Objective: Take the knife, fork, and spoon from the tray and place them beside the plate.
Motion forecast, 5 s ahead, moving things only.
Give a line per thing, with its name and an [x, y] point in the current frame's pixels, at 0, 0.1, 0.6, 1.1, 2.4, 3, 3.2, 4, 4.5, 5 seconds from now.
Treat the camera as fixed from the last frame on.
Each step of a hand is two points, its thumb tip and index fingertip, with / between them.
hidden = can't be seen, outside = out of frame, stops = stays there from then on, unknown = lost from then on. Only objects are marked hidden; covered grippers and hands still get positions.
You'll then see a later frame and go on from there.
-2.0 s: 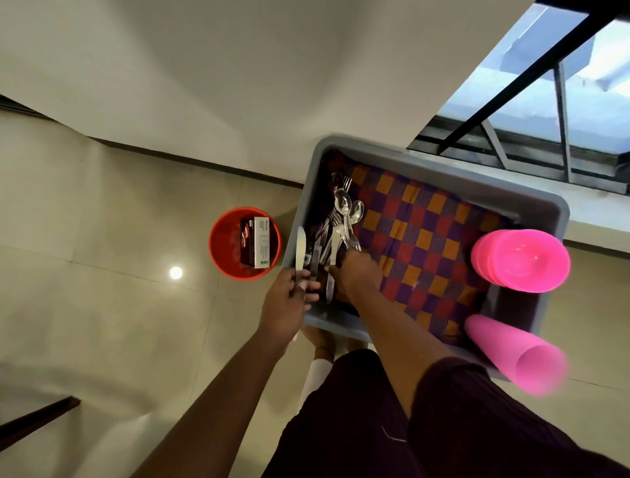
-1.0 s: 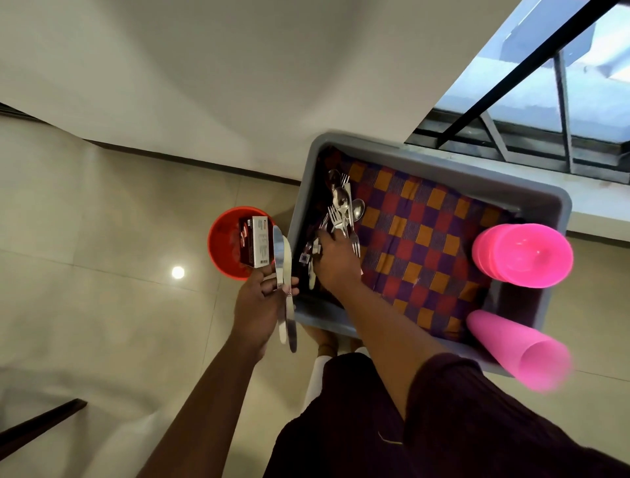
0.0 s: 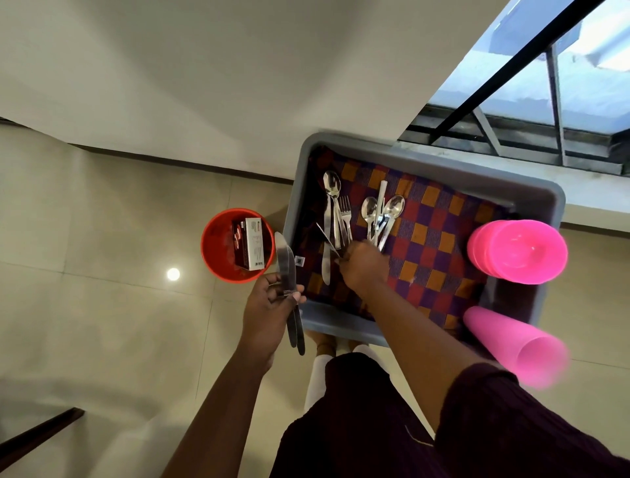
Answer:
steel table knife: [327, 241] [327, 241] [327, 241] [323, 228] hidden hidden hidden hidden outside outside
steel table knife: [294, 301] [298, 302] [306, 299] [299, 303] hidden outside outside hidden hidden hidden
steel table knife: [286, 288] [291, 291] [296, 287] [289, 292] [226, 412] outside outside outside outside outside
left hand: [296, 295]/[289, 278] [301, 298]/[293, 279] [304, 291]/[299, 272] [297, 298]/[293, 279] [251, 396]/[263, 369] outside outside outside outside outside
right hand: [340, 259]/[348, 258] [341, 268]/[344, 273] [333, 261]/[338, 255] [330, 251]/[336, 243] [249, 441]/[275, 422] outside outside outside outside outside

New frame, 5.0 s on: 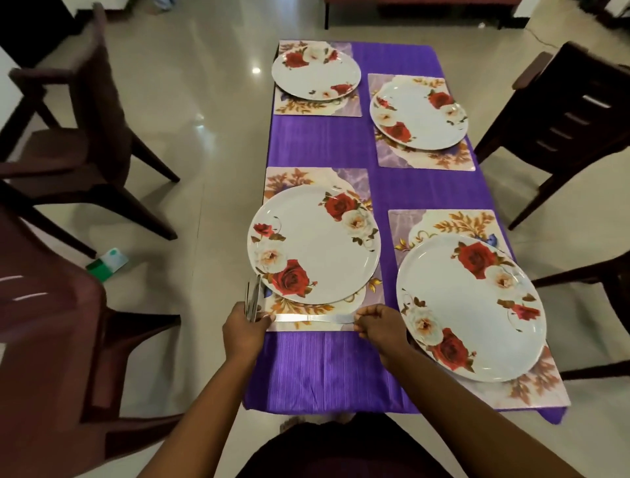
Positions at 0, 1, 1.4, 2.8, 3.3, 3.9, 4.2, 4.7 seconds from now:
steel table knife: hidden hidden hidden [409, 383] [534, 393] outside outside outside
steel table knife: hidden hidden hidden [392, 381] [500, 387] hidden hidden hidden
steel table knife: [253, 307] [248, 312] [246, 312] [379, 404] [491, 411] [598, 371] [615, 314] [591, 292]
left hand: [270, 313]/[257, 312] [274, 311]/[256, 304] [277, 313]/[250, 304] [401, 373]/[405, 358] [527, 381]/[517, 365] [624, 343]/[618, 336] outside/[626, 296] [595, 264]/[579, 263]
right hand: [358, 316]/[357, 315] [353, 314]/[354, 313] [355, 314]/[355, 313] [427, 430]/[430, 427] [573, 438]/[566, 433] outside outside outside

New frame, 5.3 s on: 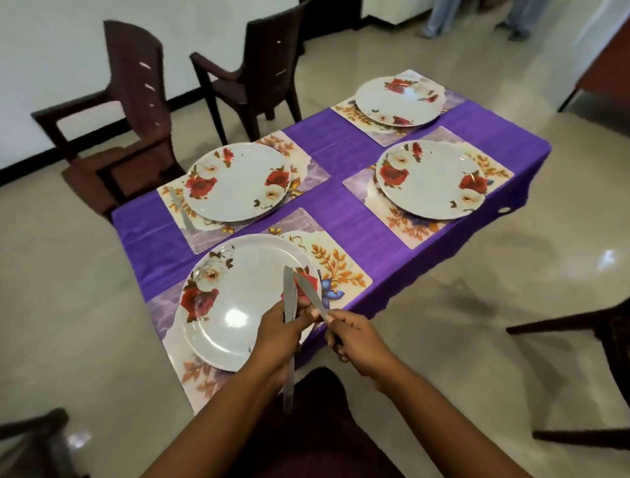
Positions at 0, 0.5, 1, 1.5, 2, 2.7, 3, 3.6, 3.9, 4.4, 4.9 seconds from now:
steel table knife: [318, 304] [300, 264] [326, 260] stops
steel table knife: hidden hidden hidden hidden [331, 250] [430, 182] [462, 171] [469, 144] [461, 140] [468, 158] [466, 159]
steel table knife: [289, 330] [275, 276] [307, 266] [307, 267] [321, 244] [416, 178] [446, 166] [453, 138] [451, 134] [430, 147] [432, 150]
left hand: [316, 309]/[314, 304] [291, 253]/[287, 251] [312, 241]/[309, 238] [310, 245]/[308, 242] [317, 222]/[318, 217] [420, 168]/[422, 165] [461, 153]/[453, 151] [467, 124]/[458, 126] [465, 124]/[457, 124] [436, 136]/[430, 136] [435, 137]/[429, 138]
right hand: [326, 317]/[312, 329] [320, 293]/[314, 294] [337, 277]/[337, 273] [339, 269]/[340, 262] [344, 239]/[341, 251] [453, 189]/[446, 192] [487, 178]/[476, 172] [488, 151]/[479, 149] [481, 149]/[474, 153] [480, 164]/[479, 165] [480, 165]/[485, 164]

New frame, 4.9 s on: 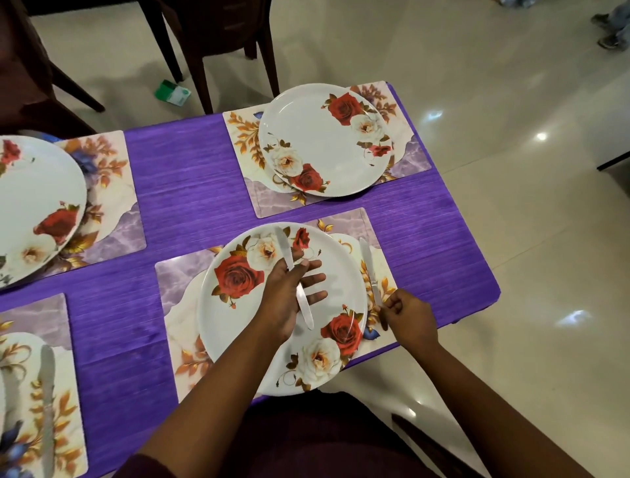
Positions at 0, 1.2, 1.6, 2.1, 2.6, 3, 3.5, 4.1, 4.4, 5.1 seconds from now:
steel table knife: [295, 279] [343, 279] [559, 254] outside outside [618, 13] outside outside outside [252, 54]
left hand: [307, 261]/[307, 251] [319, 267]/[318, 261] [459, 238]/[460, 238] [583, 189]/[574, 184] [565, 105]/[551, 99] [516, 64]/[506, 55] [453, 14]/[435, 22] [372, 31]/[362, 45] [322, 41]/[318, 59] [268, 169]/[253, 175]
right hand: [383, 305]/[389, 306] [356, 275]/[357, 286] [497, 243]/[512, 251] [615, 208]/[621, 216] [605, 121]/[612, 124] [549, 58]/[546, 52] outside outside outside [240, 104]/[241, 107]

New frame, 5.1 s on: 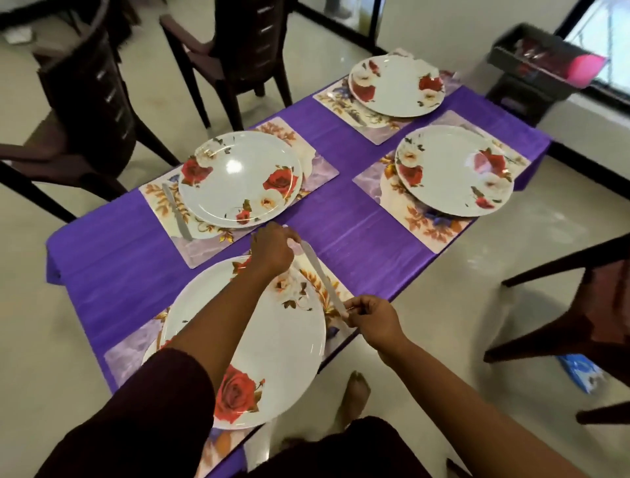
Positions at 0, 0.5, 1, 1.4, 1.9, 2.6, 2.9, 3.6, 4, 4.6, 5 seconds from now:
steel table knife: [323, 278] [329, 274] [340, 271] [340, 271] [340, 271] [340, 271] hidden hidden hidden hidden hidden
left hand: [286, 249]/[297, 240] [320, 269]/[293, 247] [322, 270]/[298, 250] [322, 269]/[294, 245] [407, 269]/[378, 256] [541, 171]/[527, 120] [572, 135]/[546, 94] [604, 106]/[580, 77] outside/[620, 57] [616, 64]/[592, 51] [598, 26]/[572, 21]
right hand: [350, 316]/[344, 309] [342, 306]/[339, 302] [365, 308]/[364, 304] [359, 317]/[355, 309] [412, 289]/[410, 282] [568, 189]/[591, 160] [596, 148]/[624, 117] outside outside outside [620, 41]/[621, 34]

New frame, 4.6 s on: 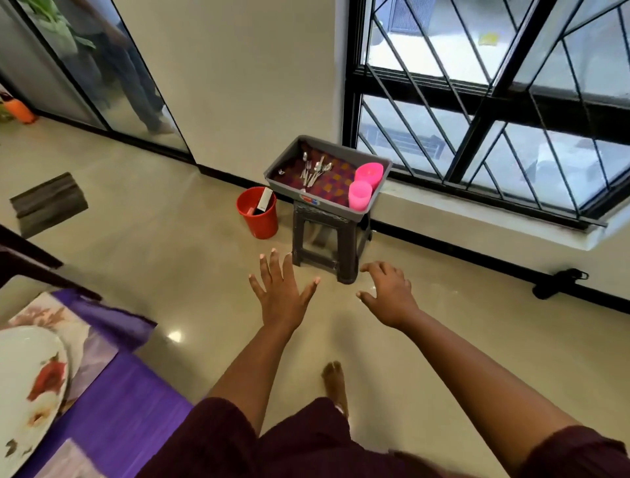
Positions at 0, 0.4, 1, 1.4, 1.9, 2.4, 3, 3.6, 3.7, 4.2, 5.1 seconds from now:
steel fork: hidden hidden hidden hidden hidden hidden [304, 158] [304, 158] [306, 158] [299, 157] [310, 117]
steel fork: hidden hidden [308, 168] [308, 168] [308, 168] [308, 166] [322, 171] [332, 171] [329, 170] [322, 174] [332, 133]
steel fork: hidden hidden hidden hidden hidden hidden hidden hidden hidden [328, 181] [315, 142]
left hand: [314, 275]/[287, 253] [303, 197]/[279, 188] [290, 162]/[279, 159] [291, 155]/[289, 157] [304, 172]/[302, 172] [304, 174]/[302, 174] [310, 170]/[309, 170] [307, 172]/[300, 168] [305, 173]/[302, 171] [299, 173]/[301, 170] [304, 130]/[310, 132]
right hand: [356, 288]/[359, 265] [337, 208]/[338, 194] [313, 155]/[315, 154] [313, 154]/[316, 157] [325, 166]/[327, 161] [332, 153]/[332, 155] [318, 163]/[316, 166] [322, 175]/[326, 177] [321, 175]/[324, 176] [315, 177]/[322, 180] [333, 137]/[332, 138]

